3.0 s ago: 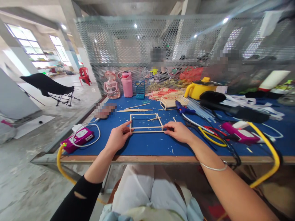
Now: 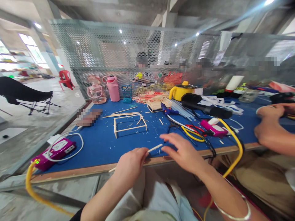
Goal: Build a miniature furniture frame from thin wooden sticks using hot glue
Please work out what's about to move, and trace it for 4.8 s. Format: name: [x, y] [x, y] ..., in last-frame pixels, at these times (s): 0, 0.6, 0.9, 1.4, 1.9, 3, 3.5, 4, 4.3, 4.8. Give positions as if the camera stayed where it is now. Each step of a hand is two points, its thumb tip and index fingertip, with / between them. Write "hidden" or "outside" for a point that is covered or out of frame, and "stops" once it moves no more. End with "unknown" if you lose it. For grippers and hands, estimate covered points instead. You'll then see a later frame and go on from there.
long thin wooden stick: [143, 154] [132, 156] [141, 146] [158, 137] [157, 133] [139, 132] [141, 141] [146, 130] [138, 144] [142, 137]
blue-handled pliers: [171, 127] [171, 127] [171, 127] [177, 138] [174, 129] [175, 126] [169, 128] [165, 134] [172, 144] [172, 144]
left hand: [148, 154]/[151, 155] [137, 143]/[140, 145] [149, 140]/[149, 145] [158, 141]/[156, 145] [157, 139]/[158, 136] [153, 128]/[148, 133] [158, 144]/[153, 137] [149, 130]/[150, 138] [148, 142]/[149, 144] [111, 136]/[110, 138]
right hand: [165, 142]/[162, 135] [188, 136]/[179, 130] [186, 138]/[180, 133] [184, 148]/[181, 137] [172, 137]/[168, 131] [167, 133]/[163, 125] [167, 136]/[170, 124] [164, 139]/[170, 129] [159, 141]/[154, 136] [160, 135]/[156, 137]

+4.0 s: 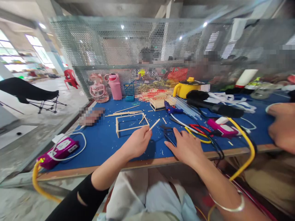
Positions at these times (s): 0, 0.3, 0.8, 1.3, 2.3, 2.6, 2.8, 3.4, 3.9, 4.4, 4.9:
long thin wooden stick: [149, 131] [141, 144] [144, 138] [139, 135] [138, 132] [138, 132] [138, 131] [137, 129] [137, 130] [137, 130] [140, 127]
blue-handled pliers: [169, 134] [174, 144] stops
left hand: [152, 130]/[153, 139] [150, 143]/[152, 144] [113, 136]/[112, 138] [118, 137]/[117, 133] [119, 134]/[123, 132] [120, 132]/[121, 130] [120, 132]/[120, 130] [120, 132]/[121, 130] [122, 134]/[121, 132] [122, 133]/[121, 133] [122, 130]/[121, 131]
right hand: [167, 139]/[174, 129] [162, 142]/[157, 136] [163, 136]/[159, 137] [157, 130]/[155, 132] [156, 130]/[153, 132] [157, 129]/[153, 131] [157, 128]/[153, 128] [156, 126]/[152, 126] [155, 126]/[152, 127] [152, 126]/[151, 127] [153, 125]/[151, 123]

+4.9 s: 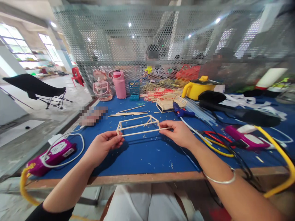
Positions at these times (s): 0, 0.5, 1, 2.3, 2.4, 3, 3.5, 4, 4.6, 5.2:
wooden stick frame: [139, 123] [143, 118] [145, 119] [142, 121] [142, 121] [143, 120] [141, 118] [141, 119] [139, 123] [139, 123]
long thin wooden stick: [145, 132] [150, 124] [150, 126] [149, 126] [149, 126] [149, 125] [148, 126] [148, 127] [145, 131] [144, 132]
left hand: [123, 135]/[123, 136] [127, 123]/[125, 124] [128, 128]/[127, 128] [127, 126]/[126, 128] [127, 126]/[126, 128] [125, 124]/[128, 125] [128, 127]/[128, 127] [128, 129]/[128, 127] [127, 136]/[126, 134] [126, 134]/[126, 127]
right hand: [160, 130]/[158, 128] [165, 126]/[166, 122] [164, 124]/[167, 125] [165, 126]/[168, 125] [164, 125]/[167, 125] [164, 125]/[167, 124] [164, 125]/[167, 124] [163, 127]/[165, 126] [159, 130]/[159, 129] [159, 131]/[161, 132]

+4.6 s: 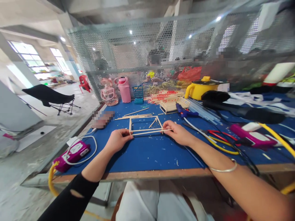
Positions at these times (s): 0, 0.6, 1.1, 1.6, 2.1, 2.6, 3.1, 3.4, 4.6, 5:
long thin wooden stick: [150, 133] [150, 134] [150, 132] [155, 146] [150, 147] [148, 145] [161, 163] [159, 156] [158, 141] [159, 122]
blue-handled pliers: [190, 151] [190, 151] [190, 151] [190, 151] [182, 138] [192, 129] [187, 150] [193, 150] [182, 144] [183, 130]
left hand: [134, 137]/[133, 136] [134, 136]/[133, 129] [133, 135]/[135, 131] [132, 143]/[133, 137] [152, 148]/[156, 149] [152, 147]/[153, 147] [167, 166]/[166, 162] [158, 160]/[161, 160] [133, 133]/[133, 126] [137, 128]/[136, 121]
right hand: [164, 131]/[164, 130] [164, 132]/[166, 133] [164, 132]/[166, 133] [172, 140]/[174, 143] [181, 149]/[186, 134] [204, 138]/[185, 134] [186, 169]/[167, 144] [188, 183]/[175, 145] [187, 157]/[179, 150] [182, 141]/[176, 134]

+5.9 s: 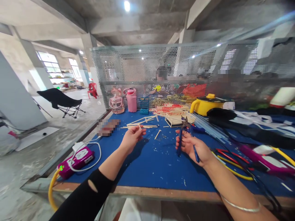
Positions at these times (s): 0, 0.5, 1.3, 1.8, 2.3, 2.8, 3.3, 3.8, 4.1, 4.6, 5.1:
wooden stick frame: [143, 122] [142, 120] [150, 119] [152, 122] [155, 125] [155, 119] [157, 117] [157, 119] stops
long thin wooden stick: [147, 126] [153, 124] [156, 127] [156, 125] [158, 123] [161, 125] stops
blue-handled pliers: [186, 133] [183, 133] [181, 131] [181, 130] [184, 131] [180, 131] [184, 130] [184, 129] [184, 130] stops
right hand: [181, 139]/[177, 132] [179, 142]/[175, 132] [178, 143]/[174, 132] [178, 142]/[174, 132] [180, 142]/[175, 132] [177, 144]/[172, 133] [179, 143]/[175, 131] [179, 142]/[176, 131] [180, 144]/[176, 131] stops

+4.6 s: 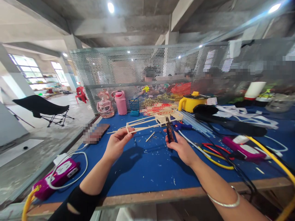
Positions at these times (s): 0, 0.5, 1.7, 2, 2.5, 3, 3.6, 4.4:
wooden stick frame: [145, 122] [145, 122] [136, 136] stops
long thin wooden stick: [150, 127] [150, 127] [146, 137] [155, 130] [155, 133] [152, 133] [149, 136] [153, 141]
blue-handled pliers: [170, 130] [170, 130] [167, 134] [165, 139] [163, 141] [163, 142] [175, 156] [175, 156]
left hand: [132, 134]/[134, 131] [133, 134]/[134, 132] [129, 136]/[127, 131] [157, 133]/[158, 138] [155, 135]/[156, 141] [151, 134]/[153, 139] [150, 138]/[152, 140] [154, 143]/[156, 148]
right hand: [168, 144]/[163, 131] [168, 144]/[163, 132] [166, 146]/[161, 131] [166, 150]/[159, 136] [165, 151]/[162, 143] [171, 156]/[165, 146] [202, 148]/[202, 147] [211, 153]/[209, 149]

